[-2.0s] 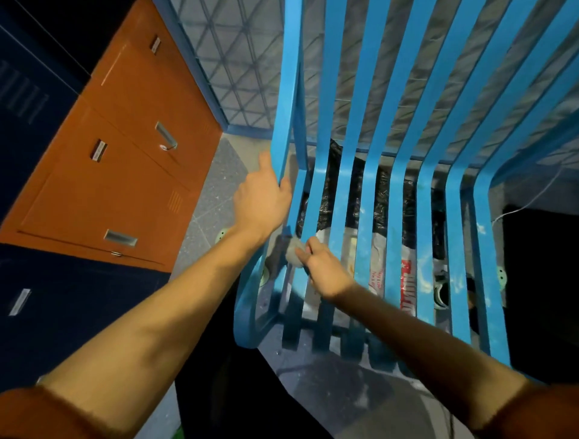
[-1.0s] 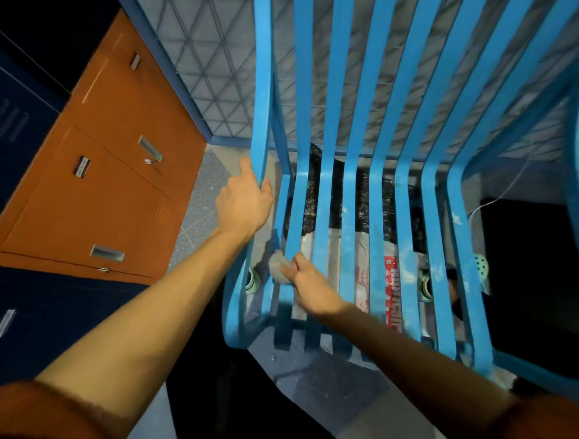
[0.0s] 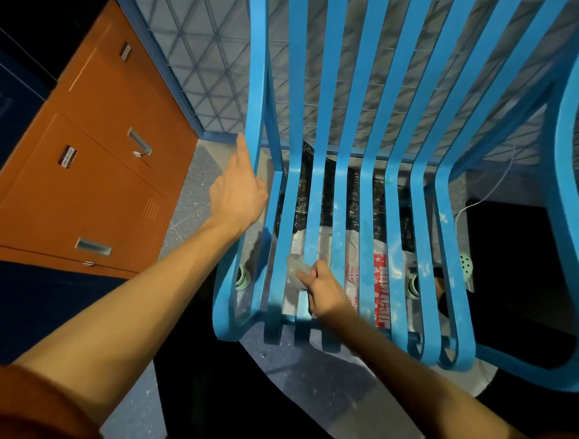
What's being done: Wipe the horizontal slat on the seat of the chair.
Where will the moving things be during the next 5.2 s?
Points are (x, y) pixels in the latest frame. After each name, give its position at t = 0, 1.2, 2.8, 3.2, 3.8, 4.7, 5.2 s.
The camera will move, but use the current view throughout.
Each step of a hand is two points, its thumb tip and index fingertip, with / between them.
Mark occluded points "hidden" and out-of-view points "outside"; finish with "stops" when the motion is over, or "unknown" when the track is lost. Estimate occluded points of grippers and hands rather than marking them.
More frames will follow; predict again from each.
small gray cloth: (298, 272) (296, 292) hidden hidden hidden (299, 265) (309, 177)
left hand: (257, 175)/(241, 131) (267, 164)/(247, 113) (254, 171)/(245, 113) (261, 173)/(249, 115) (259, 138)/(240, 80) stops
right hand: (295, 276)/(302, 279) (284, 330)/(294, 305) unknown

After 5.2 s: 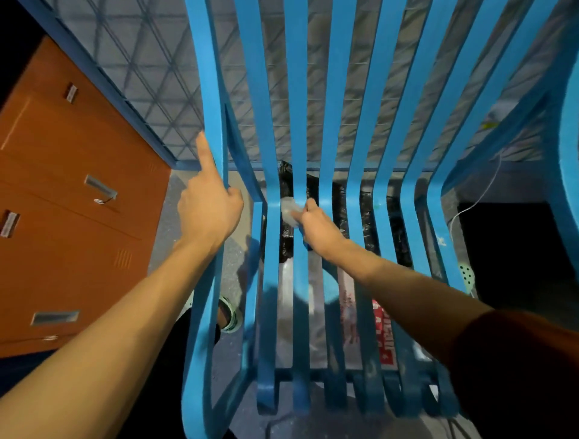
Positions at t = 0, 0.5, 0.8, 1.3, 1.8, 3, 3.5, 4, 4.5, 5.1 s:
small gray cloth: (290, 212) (287, 227) (287, 273) (285, 400) (285, 327) (290, 198) (265, 183) (248, 131) (257, 134) (240, 30)
left hand: (227, 186)/(196, 129) (225, 184)/(192, 129) (231, 210)/(197, 153) (227, 248)/(204, 190) (236, 246)/(206, 189) (231, 174)/(196, 120) (232, 171)/(190, 117) (229, 171)/(189, 119) (232, 142)/(194, 103) (230, 140)/(189, 101)
right hand: (305, 226)/(300, 221) (317, 249)/(296, 233) (314, 304)/(292, 284) (300, 422)/(283, 409) (305, 337)/(292, 341) (297, 208)/(293, 213) (270, 196)/(272, 201) (275, 143)/(254, 131) (280, 140)/(265, 129) (254, 72)/(248, 54)

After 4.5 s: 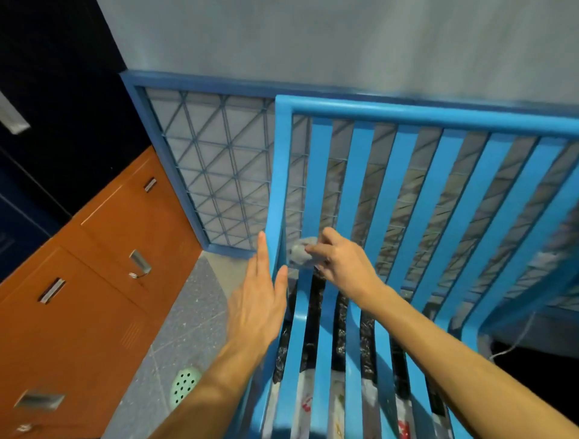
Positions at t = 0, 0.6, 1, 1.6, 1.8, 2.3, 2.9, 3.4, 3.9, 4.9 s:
small gray cloth: (303, 253) (309, 179) (303, 225) (299, 290) (298, 304) (328, 308) (317, 333) (326, 290) (357, 146) (343, 221)
right hand: (322, 261)/(310, 250) (313, 209)/(310, 194) (312, 241)/(312, 236) (317, 307)/(305, 300) (302, 325)/(291, 311) (333, 317)/(329, 299) (325, 325)/(320, 321) (339, 284)/(335, 273) (367, 149)/(361, 124) (352, 234)/(342, 217)

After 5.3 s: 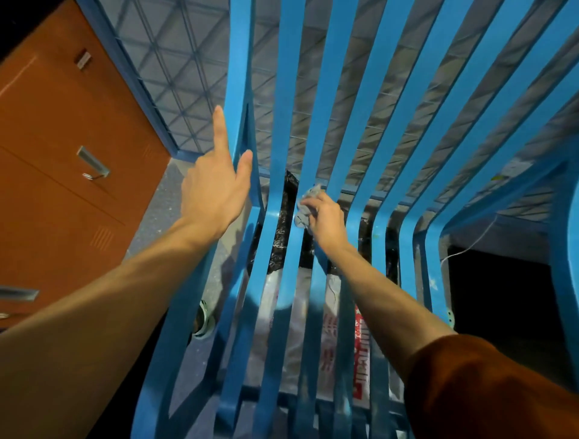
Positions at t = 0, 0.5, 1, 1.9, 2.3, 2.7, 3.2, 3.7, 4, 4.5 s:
small gray cloth: (308, 207) (296, 233) (281, 314) (298, 425) (318, 374) (299, 395) (294, 395) (299, 369) (295, 391) (299, 385)
left hand: (246, 149)/(210, 104) (241, 147)/(207, 105) (246, 156)/(211, 109) (238, 266)/(234, 220) (240, 270)/(237, 224) (256, 292)/(273, 257) (272, 354)/(262, 316) (276, 357)/(267, 318) (276, 360)/(266, 319) (279, 361)/(265, 319)
right hand: (313, 212)/(303, 204) (294, 251)/(295, 240) (287, 344)/(277, 309) outside/(296, 436) (332, 374)/(319, 353) (313, 435)/(297, 387) outside/(288, 396) (314, 401)/(294, 357) (318, 421)/(294, 375) (319, 417)/(294, 374)

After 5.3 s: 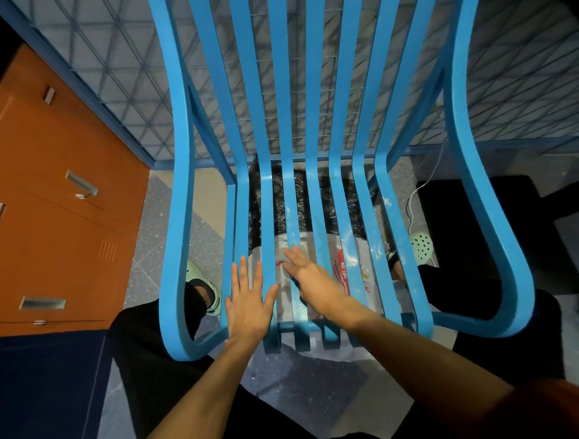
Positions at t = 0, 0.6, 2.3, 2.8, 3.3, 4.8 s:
small gray cloth: (286, 261) (289, 271) (295, 269) (291, 221) (290, 236) (294, 234)
left hand: (276, 285)/(256, 260) (277, 285)/(257, 260) (271, 266)/(260, 240) (271, 246)/(259, 231) (271, 243)/(259, 228) (276, 228)/(266, 214)
right hand: (305, 274)/(282, 250) (310, 285)/(283, 258) (292, 283)/(291, 270) (290, 229)/(298, 221) (285, 251)/(296, 227) (282, 298)/(287, 248)

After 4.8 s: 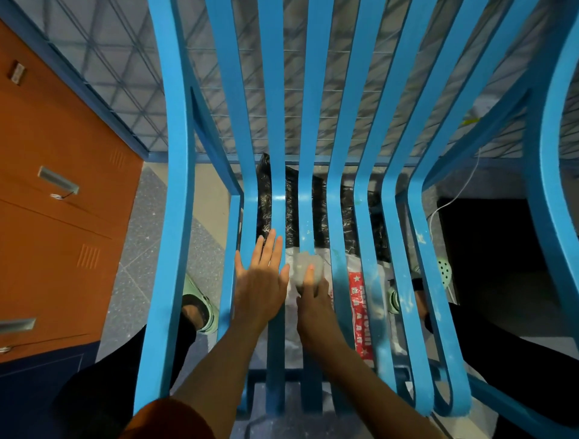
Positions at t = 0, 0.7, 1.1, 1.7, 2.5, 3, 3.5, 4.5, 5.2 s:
small gray cloth: (308, 269) (306, 234) (306, 281) (305, 212) (304, 242) (304, 202) (318, 199) (298, 196) (296, 288)
right hand: (289, 347)/(298, 286) (308, 263)/(311, 243) (294, 316)/(299, 275) (307, 232)/(304, 204) (302, 259)/(306, 232) (309, 213)/(310, 201) (320, 210)/(326, 192) (309, 202)/(304, 200) (305, 286)/(294, 288)

